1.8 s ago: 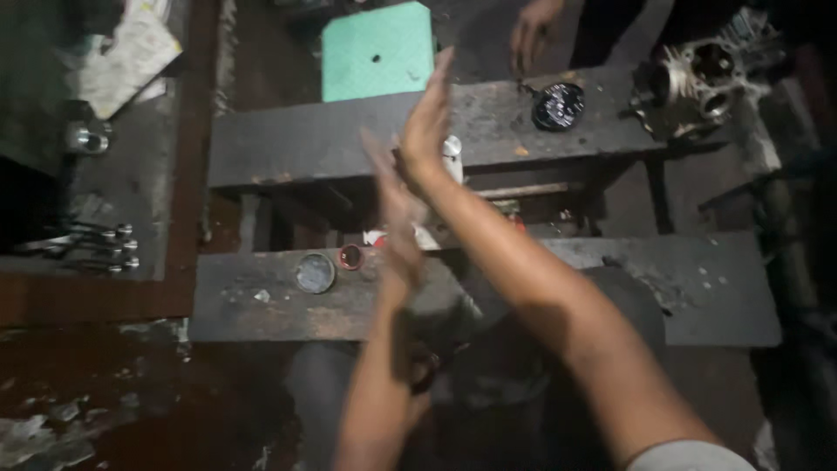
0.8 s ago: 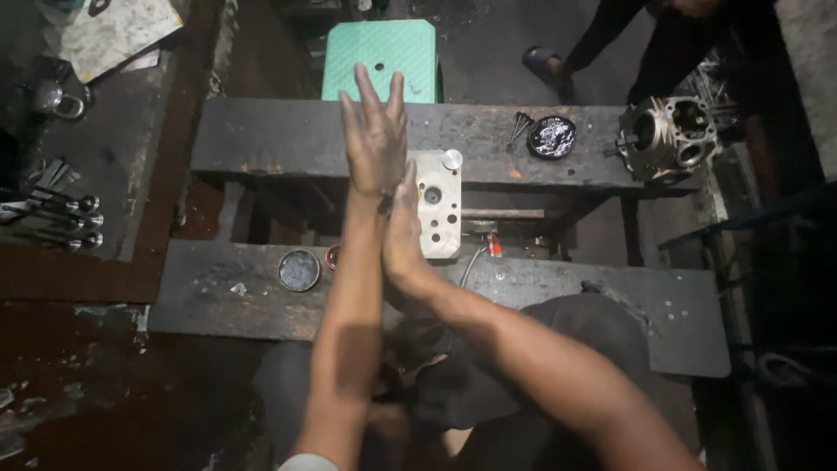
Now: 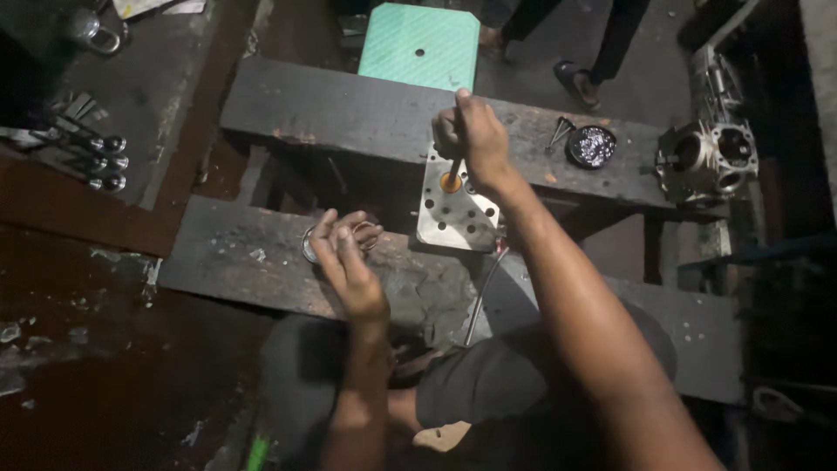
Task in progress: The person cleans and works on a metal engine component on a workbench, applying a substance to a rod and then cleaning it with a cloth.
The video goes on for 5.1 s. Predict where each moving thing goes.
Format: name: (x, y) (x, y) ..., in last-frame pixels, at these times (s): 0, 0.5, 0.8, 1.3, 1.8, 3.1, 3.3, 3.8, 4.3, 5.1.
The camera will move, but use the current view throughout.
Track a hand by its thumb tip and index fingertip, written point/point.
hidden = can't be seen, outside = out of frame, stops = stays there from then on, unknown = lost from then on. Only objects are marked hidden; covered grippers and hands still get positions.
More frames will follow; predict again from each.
dark lapping stick with orange suction cup: (455, 165) (450, 180) (449, 180) (447, 184) (446, 184) hidden hidden (452, 181) (438, 175) (460, 162)
left hand: (341, 233)/(336, 212) (346, 235)/(349, 215) (352, 232)/(357, 216) (368, 235)/(367, 220) (393, 221)/(377, 200) (454, 152)/(456, 90) (451, 155)/(446, 96) (404, 84)/(433, 51) (320, 236)/(323, 199) (456, 140)/(455, 88)
right hand: (462, 94)/(462, 145) (455, 119)/(459, 154) (451, 122)/(457, 159) (445, 126)/(455, 160) (442, 124)/(446, 161) (500, 124)/(504, 107) (510, 111)/(522, 95) (452, 155)/(461, 132) (435, 87)/(414, 132) (499, 116)/(501, 97)

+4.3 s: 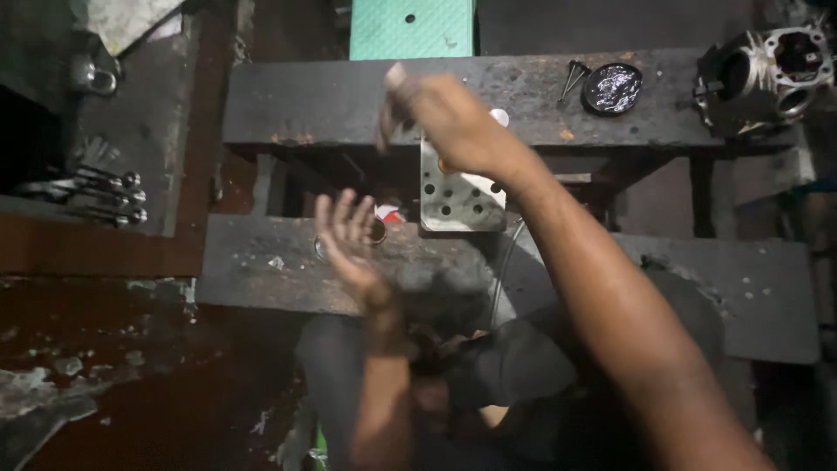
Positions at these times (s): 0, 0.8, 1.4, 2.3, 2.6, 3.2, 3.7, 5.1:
dark lapping stick with orange suction cup: (441, 157) (469, 134) (460, 123) (466, 147) (468, 155) hidden hidden (472, 151)
left hand: (333, 237)/(334, 198) (448, 119)/(446, 55) (420, 124)/(430, 65) (392, 91)/(406, 36) (452, 208)/(432, 142) (341, 231)/(356, 198) (434, 146)/(429, 70) (467, 203)/(440, 121)
right hand: (416, 63)/(409, 114) (508, 73)/(513, 46) (488, 78)/(515, 45) (469, 104)/(482, 74) (521, 30)/outside (421, 80)/(449, 123) (494, 80)/(500, 54) (519, 28)/(524, 14)

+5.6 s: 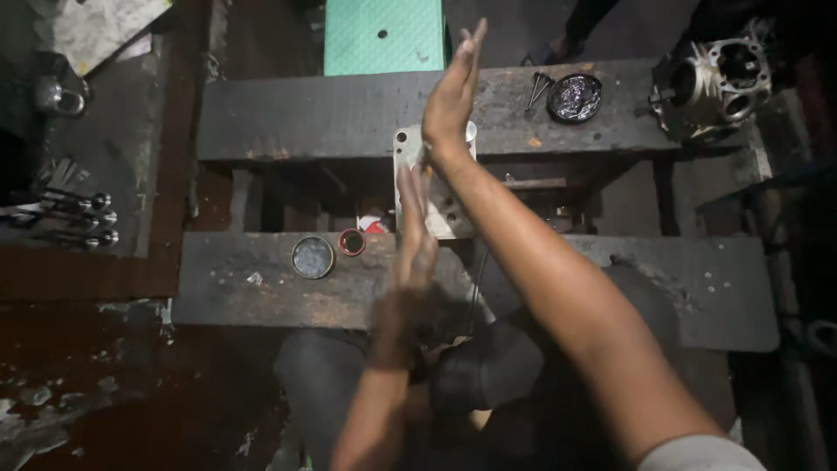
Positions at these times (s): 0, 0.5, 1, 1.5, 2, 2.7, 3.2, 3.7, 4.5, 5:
dark lapping stick with orange suction cup: (426, 160) (400, 155) (399, 162) stops
left hand: (420, 229)/(399, 164) (341, 267)/(300, 240) (333, 274)/(295, 253) (331, 275)/(294, 254) (336, 281)/(297, 256) (347, 288)/(313, 260) stops
right hand: (463, 48)/(473, 26) (393, 142)/(385, 112) (393, 153)/(384, 120) (396, 151)/(385, 120) (402, 144)/(386, 106) (390, 140)/(393, 124) (390, 142)/(393, 129) (390, 141)/(394, 131) (393, 141)/(395, 130) (399, 142)/(399, 130)

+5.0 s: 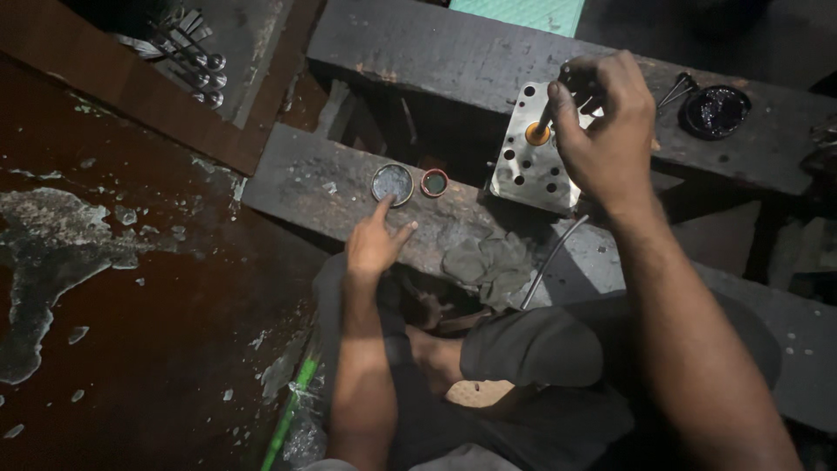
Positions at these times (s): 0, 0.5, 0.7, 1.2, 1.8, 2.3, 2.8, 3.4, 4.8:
left hand: (415, 227)/(388, 194) (415, 222)/(387, 191) (430, 200)/(401, 165) (500, 165)/(501, 119) (497, 171)/(501, 121) (497, 168)/(503, 123) (500, 168)/(508, 124) (499, 161)/(512, 120) (504, 270)/(503, 259)
right hand: (562, 93)/(570, 80) (561, 92)/(573, 62) (563, 90)/(581, 58) (556, 89)/(582, 42) (550, 87)/(574, 47) (554, 86)/(569, 52) (560, 81)/(570, 51) (556, 85)/(574, 45) (544, 82)/(569, 59)

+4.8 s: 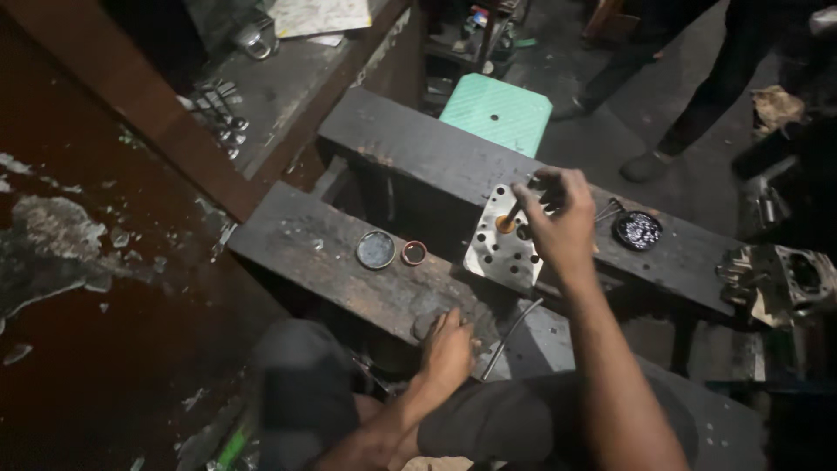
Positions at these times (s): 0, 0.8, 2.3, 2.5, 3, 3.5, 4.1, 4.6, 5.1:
dark lapping stick with orange suction cup: (514, 211) (525, 212) (543, 192) (543, 193) (543, 195) (542, 196) (539, 207) (533, 206) (531, 216)
dirty grey cloth: (451, 327) (465, 338) (469, 342) (472, 343) (478, 342) (477, 346) (475, 345) (476, 346) (486, 335)
left hand: (471, 347)/(471, 336) (485, 354)/(465, 342) (470, 332)/(460, 325) (466, 332)/(461, 325) (481, 330)/(460, 327) (483, 331)/(462, 330) (481, 331)/(462, 329) (480, 331)/(462, 331) (489, 274)/(478, 254)
right hand: (516, 190)/(534, 178) (538, 185)/(529, 181) (544, 192)/(559, 170) (540, 183)/(551, 163) (542, 199)/(544, 175) (540, 200)/(542, 173) (540, 196)/(545, 170) (532, 192)/(539, 169) (547, 180)/(565, 160)

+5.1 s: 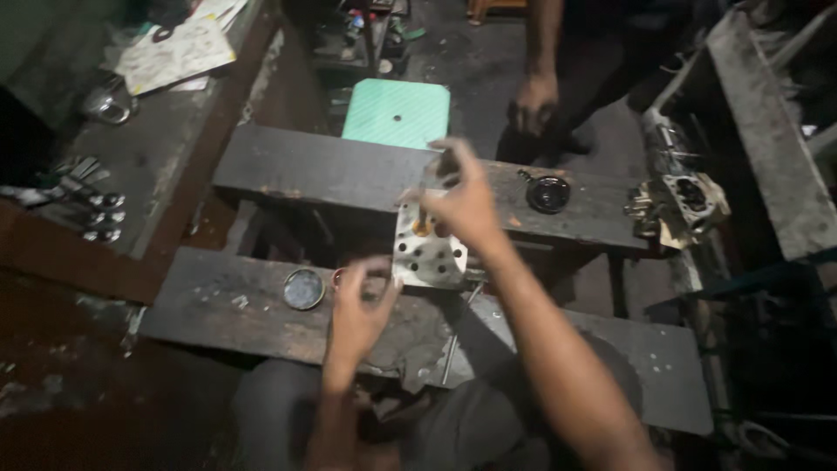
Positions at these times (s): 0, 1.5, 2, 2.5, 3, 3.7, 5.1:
left hand: (399, 283)/(385, 265) (363, 147)/(385, 117) (307, 299)/(316, 272) (332, 267)/(338, 243) (394, 216)/(400, 167) (386, 169)/(391, 135) (390, 205)/(391, 173)
right hand: (425, 174)/(437, 148) (422, 190)/(427, 172) (423, 147)/(403, 179) (429, 140)/(421, 183) (469, 140)/(476, 134) (432, 188)/(435, 164) (473, 148)/(441, 157)

